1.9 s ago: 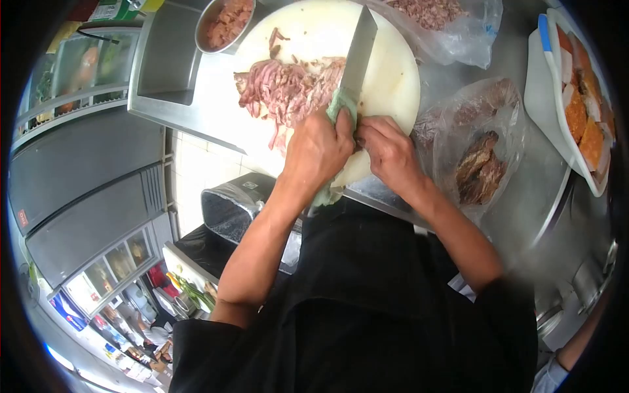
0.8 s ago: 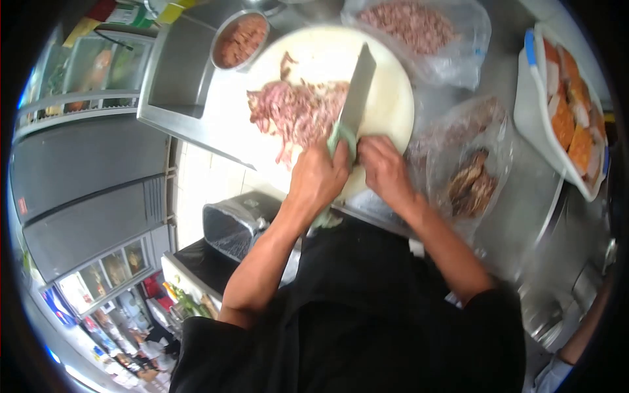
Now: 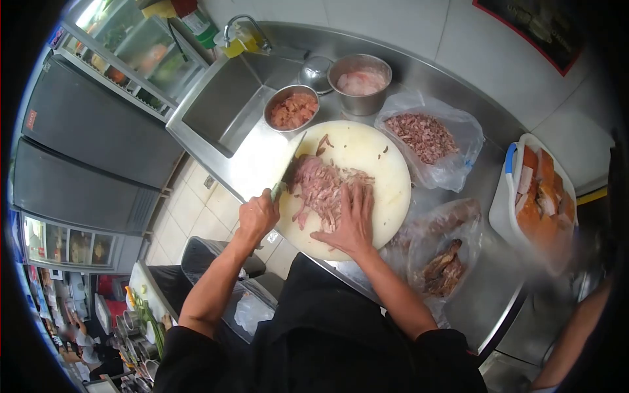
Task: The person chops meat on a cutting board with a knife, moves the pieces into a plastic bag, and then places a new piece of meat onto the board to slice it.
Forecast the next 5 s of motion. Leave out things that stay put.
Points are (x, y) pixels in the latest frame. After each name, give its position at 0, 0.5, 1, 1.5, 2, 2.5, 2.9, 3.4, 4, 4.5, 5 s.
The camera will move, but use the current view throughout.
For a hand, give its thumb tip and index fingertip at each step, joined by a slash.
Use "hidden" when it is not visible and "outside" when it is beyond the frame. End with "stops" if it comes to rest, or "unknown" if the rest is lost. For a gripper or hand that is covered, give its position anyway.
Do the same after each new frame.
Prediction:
cleaver with green cloth-wrapped handle: (281, 175) (315, 187) (324, 175) (314, 164) (266, 173) (253, 210) (246, 211) (228, 219) (233, 217) (250, 217) (247, 223)
left hand: (276, 197)/(267, 196) (292, 204)/(287, 198) (295, 173)/(300, 165) (295, 163)/(298, 155) (249, 196)/(243, 192) (246, 236)/(241, 239) (239, 238)/(236, 239) (223, 243)/(223, 246) (228, 242)/(227, 248) (244, 242)/(241, 249) (240, 248)/(239, 253)
right hand: (317, 230)/(347, 182) (320, 213)/(351, 181) (315, 194)/(356, 191) (340, 201)/(356, 200) (326, 141)/(323, 135) (339, 162)/(336, 157) (305, 182)/(303, 176) (306, 182)/(305, 177) (327, 143)/(323, 141) (284, 209)/(286, 191) (286, 189)/(290, 184)

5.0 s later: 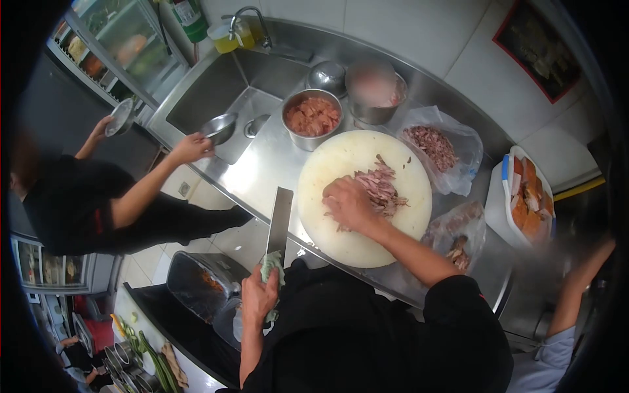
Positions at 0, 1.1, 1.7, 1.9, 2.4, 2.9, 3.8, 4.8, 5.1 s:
cleaver with green cloth-wrapped handle: (277, 238) (312, 228) (311, 227) (309, 229) (307, 224) (302, 224) stops
left hand: (274, 266)/(269, 272) (304, 252)/(292, 254) (303, 255)/(292, 258) (302, 255)/(291, 259) (301, 251)/(292, 256) (295, 250)/(289, 254) stops
right hand: (323, 200)/(327, 194) (381, 159)/(382, 155) (382, 167)/(380, 164) (388, 168)/(386, 164) (339, 209)/(340, 192) (332, 207)/(329, 206) (334, 192)/(333, 193) (380, 174)/(378, 171) (335, 195)/(329, 190)

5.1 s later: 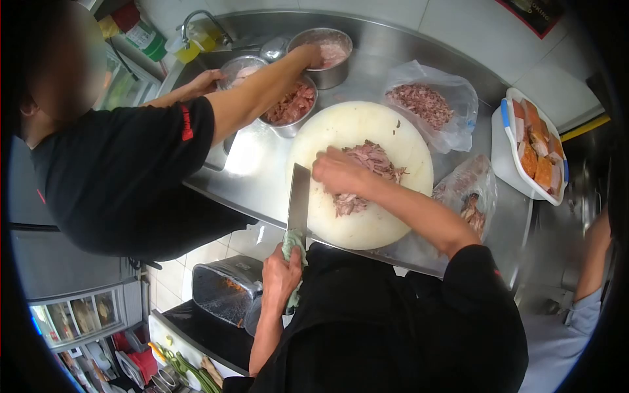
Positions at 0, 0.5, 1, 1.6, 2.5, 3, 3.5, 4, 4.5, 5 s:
cleaver with green cloth-wrapped handle: (297, 216) (297, 217) (301, 216) (310, 211) (312, 215) (319, 196) (330, 187) (332, 157) (333, 189) (339, 146)
left hand: (297, 245)/(291, 248) (296, 244)/(292, 248) (299, 244)/(291, 249) (306, 241)/(298, 248) (309, 244)/(300, 251) (317, 226)/(306, 234) (328, 213)/(316, 217) (333, 180)/(320, 189) (332, 218)/(321, 224) (339, 172)/(325, 181)
right hand: (327, 179)/(319, 175) (382, 130)/(380, 128) (342, 163)/(354, 144) (348, 206)/(351, 144) (341, 186)/(357, 138) (349, 155)/(354, 147) (348, 155)/(353, 150) (350, 153)/(355, 148) stops

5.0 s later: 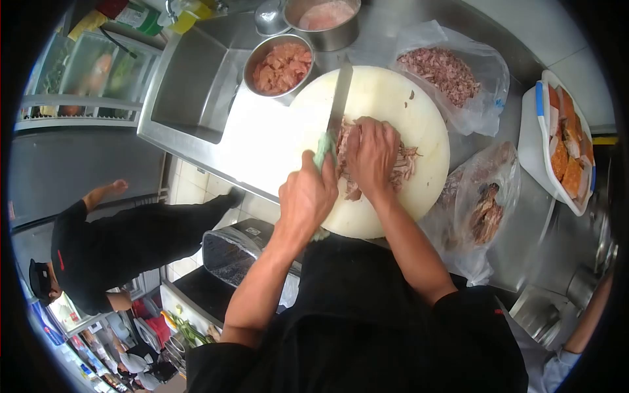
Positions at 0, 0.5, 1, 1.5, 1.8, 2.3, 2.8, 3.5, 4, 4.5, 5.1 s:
cleaver with green cloth-wrapped handle: (333, 123) (334, 174) (335, 115) (335, 186) (353, 111) (346, 155) (341, 178) (341, 142) (345, 171) (351, 118) (345, 181)
left hand: (331, 156)/(316, 163) (328, 211)/(314, 213) (331, 146)/(319, 157) (329, 224)/(316, 228) (351, 136)/(337, 141) (339, 191)/(325, 200) (332, 214)/(319, 218) (334, 175)/(320, 182) (340, 205)/(326, 207) (346, 147)/(334, 155) (336, 217)/(323, 223)
right hand: (356, 127)/(360, 124) (356, 128)/(358, 126) (360, 127)/(363, 120) (359, 128)/(364, 121) (359, 131)/(362, 123) (365, 129)/(369, 120) (365, 130)/(368, 121) (368, 131)/(371, 123) (368, 134)/(370, 123) (372, 131)/(373, 123) (371, 137)/(373, 126)

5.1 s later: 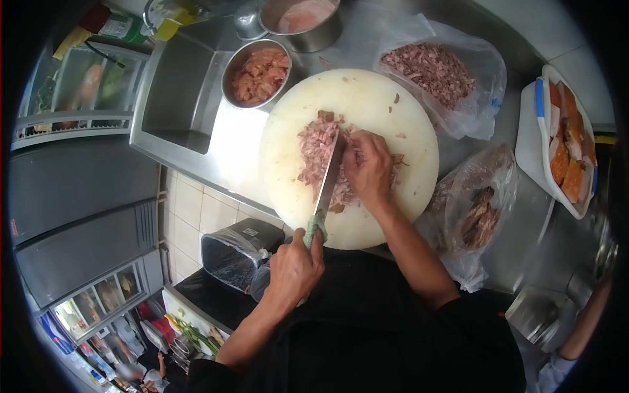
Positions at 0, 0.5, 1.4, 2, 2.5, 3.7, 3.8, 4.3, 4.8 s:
cleaver with green cloth-wrapped handle: (325, 195) (332, 116) (345, 145) (335, 168) (334, 193) (279, 209) (286, 209) (338, 198) (340, 188)
left hand: (316, 232)/(305, 237) (329, 141)/(317, 144) (342, 176)/(330, 178) (328, 203)/(315, 209) (329, 228)/(316, 229) (274, 240)/(275, 244) (284, 243)/(281, 246) (329, 237)/(317, 241) (334, 228)/(320, 231)
right hand: (352, 147)/(354, 135) (354, 143)/(356, 137) (354, 147)/(355, 139) (361, 146)/(362, 141) (359, 150)/(360, 145) (366, 147)/(364, 138) (363, 153)/(362, 141) stops

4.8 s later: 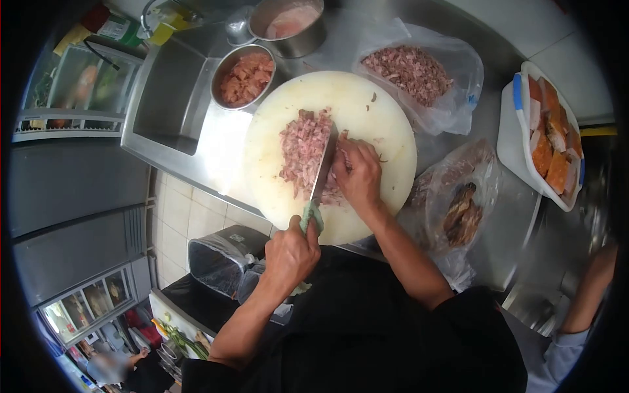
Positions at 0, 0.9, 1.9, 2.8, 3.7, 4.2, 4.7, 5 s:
cleaver with green cloth-wrapped handle: (319, 183) (323, 184) (327, 170) (332, 132) (345, 112) (333, 193) (348, 121) (315, 144)
left hand: (313, 221)/(301, 226) (316, 220)/(304, 230) (320, 205)/(308, 214) (326, 164)/(315, 175) (336, 136)/(324, 153) (326, 229)/(313, 239) (344, 147)/(330, 157) (308, 179)/(301, 188)
right hand: (342, 150)/(342, 140) (344, 151)/(345, 148) (349, 156)/(348, 149) (352, 159)/(352, 153) (355, 162)/(354, 154) (353, 164)/(353, 157) (357, 167)/(354, 159) (344, 194)/(345, 169)

